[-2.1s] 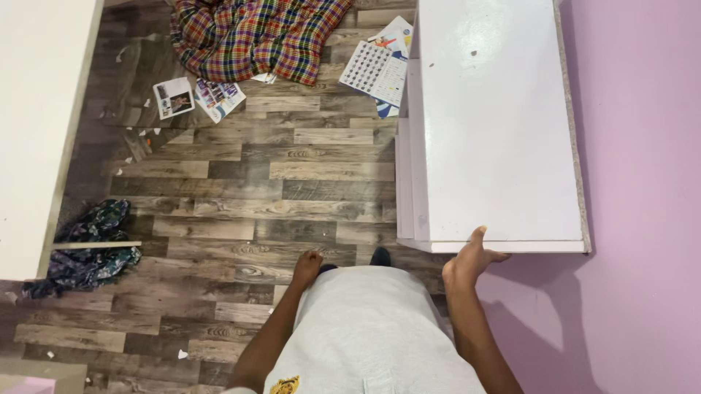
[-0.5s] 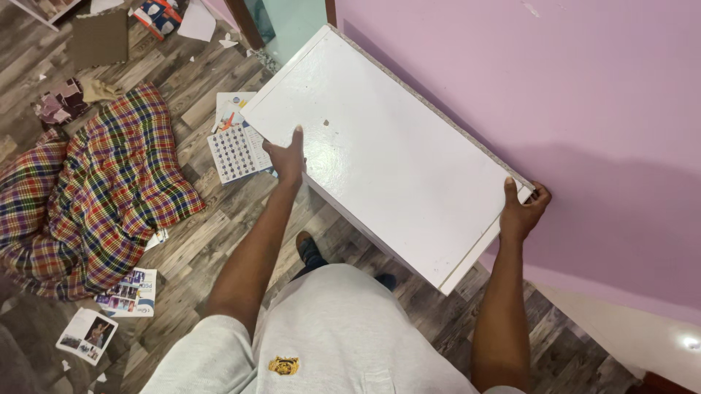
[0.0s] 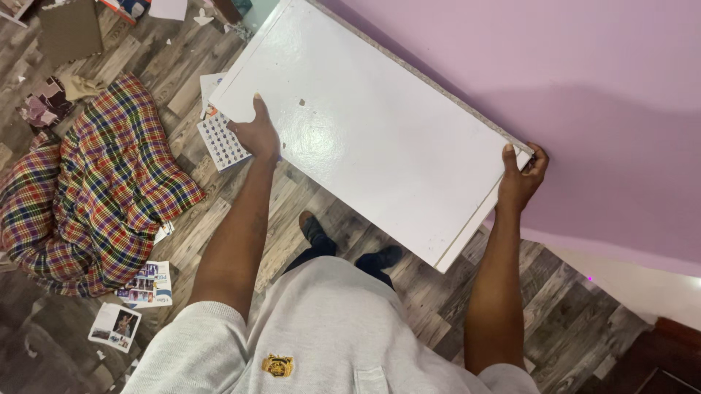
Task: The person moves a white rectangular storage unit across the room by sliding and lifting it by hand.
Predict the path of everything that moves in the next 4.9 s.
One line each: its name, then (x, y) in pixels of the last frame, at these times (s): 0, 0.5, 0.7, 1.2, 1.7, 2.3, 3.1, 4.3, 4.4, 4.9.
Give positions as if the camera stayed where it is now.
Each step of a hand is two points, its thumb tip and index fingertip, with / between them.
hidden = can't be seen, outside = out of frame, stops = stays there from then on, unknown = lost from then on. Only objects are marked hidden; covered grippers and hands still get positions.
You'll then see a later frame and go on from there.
white rectangular storage unit: (370, 126) (360, 141) (359, 155) (341, 187) (334, 185) (334, 180) (328, 193) (307, 237) (305, 235) (314, 233)
left hand: (257, 95)/(236, 109) (259, 97)/(238, 123) (262, 99)/(231, 122) (257, 104)/(231, 118) (252, 105)/(195, 101) (254, 64)/(235, 60) (233, 88)/(209, 90) (193, 206)/(164, 199) stops
right hand: (506, 147)/(527, 145) (512, 158)/(529, 160) (512, 177)/(529, 180) (481, 245)/(492, 253) (464, 258)/(485, 259) (408, 269)/(450, 278) (406, 275)/(448, 276) (421, 225)/(456, 220) (422, 220)/(448, 220) (430, 223)/(448, 226)

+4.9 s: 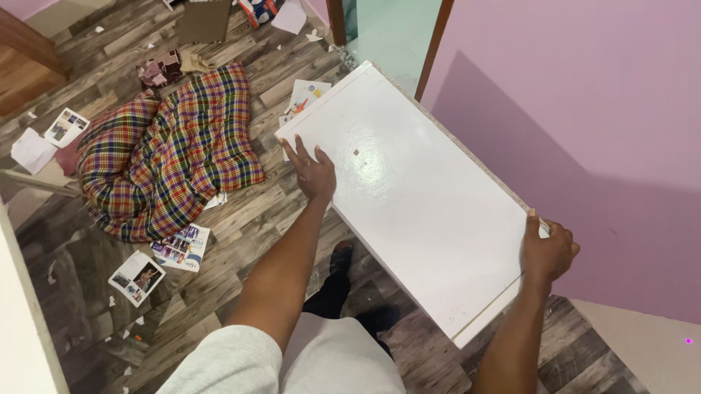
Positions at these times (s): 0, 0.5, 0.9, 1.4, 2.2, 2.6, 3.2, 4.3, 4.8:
white rectangular storage unit: (414, 199) (409, 197) (404, 205) (371, 222) (353, 221) (355, 227) (368, 234) (365, 235) (363, 242)
left hand: (316, 147)/(294, 135) (314, 150)/(291, 137) (314, 150)/(292, 136) (307, 155)/(287, 137) (302, 151)/(287, 132) (312, 167)/(280, 140) (328, 295)/(331, 284) (329, 301)/(329, 295) (342, 308)/(327, 299)
right hand: (530, 214)/(542, 227) (523, 219)/(535, 227) (525, 233)/(542, 241) (498, 277)/(513, 287) (462, 304)/(472, 327) (459, 304)/(479, 323) (453, 316)/(480, 313) (440, 300)/(476, 284) (439, 305)/(468, 295)

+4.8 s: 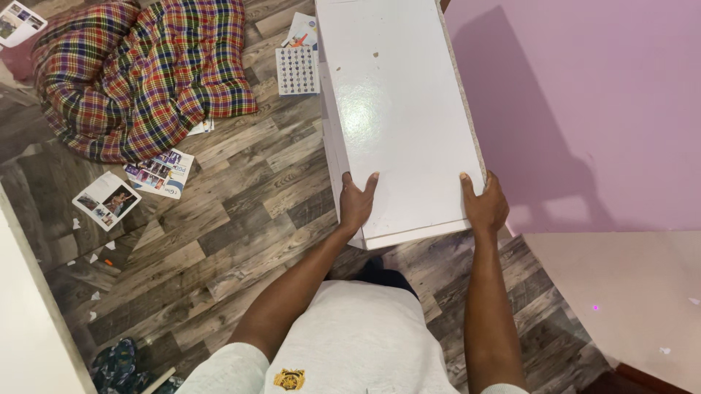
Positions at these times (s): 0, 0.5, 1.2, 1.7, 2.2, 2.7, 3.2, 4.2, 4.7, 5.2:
white rectangular storage unit: (400, 115) (405, 119) (413, 121) (411, 121) (403, 113) (402, 114) (410, 116) (405, 142) (369, 198) (339, 205)
left hand: (377, 173)/(355, 173) (375, 170)/(351, 170) (372, 182)/(355, 191) (376, 186)/(360, 189) (376, 188)/(368, 199) (380, 187)/(362, 193) (377, 189)/(369, 199) (369, 203)/(360, 216) (379, 269)/(373, 271) (392, 286)/(386, 288)
right hand: (462, 175)/(485, 171) (462, 178)/(479, 171) (459, 188)/(488, 167) (458, 187)/(487, 166) (461, 182)/(490, 166) (464, 175)/(482, 169) (464, 183)/(479, 176) (472, 182)/(474, 166) (453, 195)/(443, 184) (437, 192)/(428, 178)

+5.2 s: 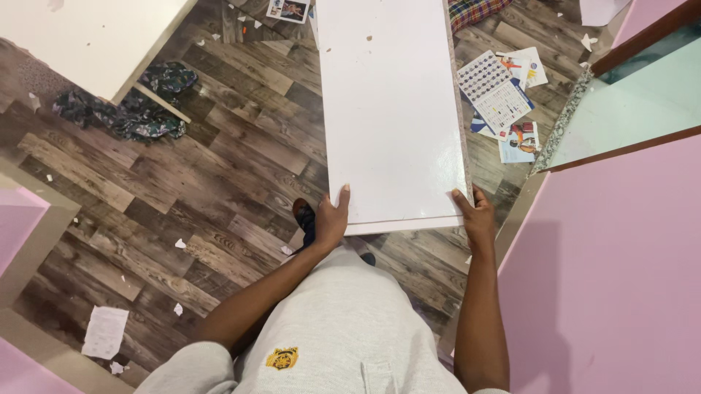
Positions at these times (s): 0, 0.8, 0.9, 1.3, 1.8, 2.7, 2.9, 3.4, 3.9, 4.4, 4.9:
white rectangular storage unit: (392, 107) (391, 104) (390, 103) (393, 102) (392, 104) (339, 111) (332, 111) (336, 113) (342, 117) (344, 116) (334, 128)
left hand: (349, 189)/(343, 198) (348, 188)/(345, 196) (347, 188)/(346, 197) (348, 187)/(347, 197) (356, 191)/(343, 200) (270, 178)/(267, 189) (259, 175)/(261, 182) (268, 177)/(267, 182) (271, 178)/(269, 185) (272, 173)/(258, 182) (271, 174)/(259, 171)
right hand: (454, 191)/(461, 183) (461, 196)/(464, 179) (460, 197)/(465, 180) (463, 196)/(463, 181) (465, 198)/(464, 182) (374, 226)/(385, 213) (364, 227)/(377, 216) (371, 225)/(379, 213) (365, 210)/(386, 208) (365, 209)/(372, 201) (353, 206)/(372, 207)

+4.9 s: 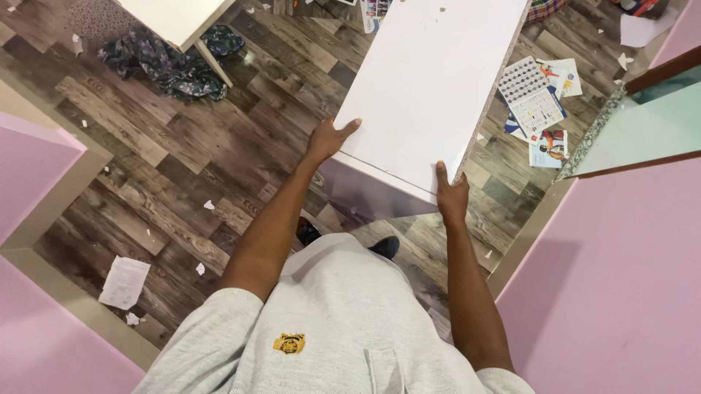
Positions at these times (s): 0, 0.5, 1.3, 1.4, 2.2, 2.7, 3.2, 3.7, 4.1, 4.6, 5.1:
white rectangular storage unit: (429, 85) (416, 110) (299, 148) (293, 144) (295, 120) (288, 122) (252, 142) (184, 169) (199, 165) (176, 153) (173, 160)
left hand: (361, 123)/(339, 123) (364, 135)/(347, 132) (330, 227)/(317, 238) (332, 228)/(320, 240) (335, 221)/(326, 232) (328, 228)/(325, 235) (245, 258)/(244, 259) (124, 280)/(131, 282) (131, 283)/(125, 286) (243, 258)/(215, 291) (238, 206)/(200, 235)
right hand: (438, 162)/(446, 169) (449, 168)/(452, 168) (402, 158)/(398, 157) (398, 151)/(397, 155) (402, 140)/(396, 138) (403, 143)/(391, 139) (355, 192)/(357, 188) (252, 262)/(277, 264) (252, 246)/(273, 246) (239, 136)/(258, 103) (231, 139)/(211, 117)

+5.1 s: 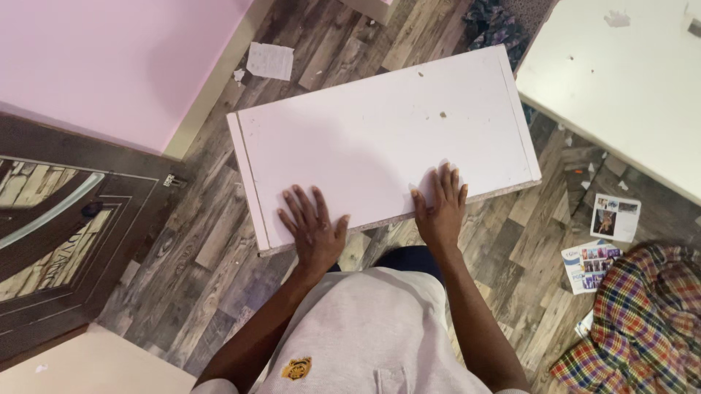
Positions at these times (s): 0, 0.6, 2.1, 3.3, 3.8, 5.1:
white rectangular storage unit: (383, 149) (392, 157) (399, 155) (438, 89) (450, 36) (434, 38)
left hand: (347, 217)/(313, 188) (431, 171)/(402, 154) (484, 171)/(458, 215) (464, 154)/(428, 179) (449, 130)/(423, 142) (440, 175)/(445, 156)
right hand: (414, 197)/(434, 175) (427, 143)/(413, 111) (425, 96)/(414, 88) (476, 51)/(463, 59) (497, 40)/(488, 57) (538, 97)/(513, 133)

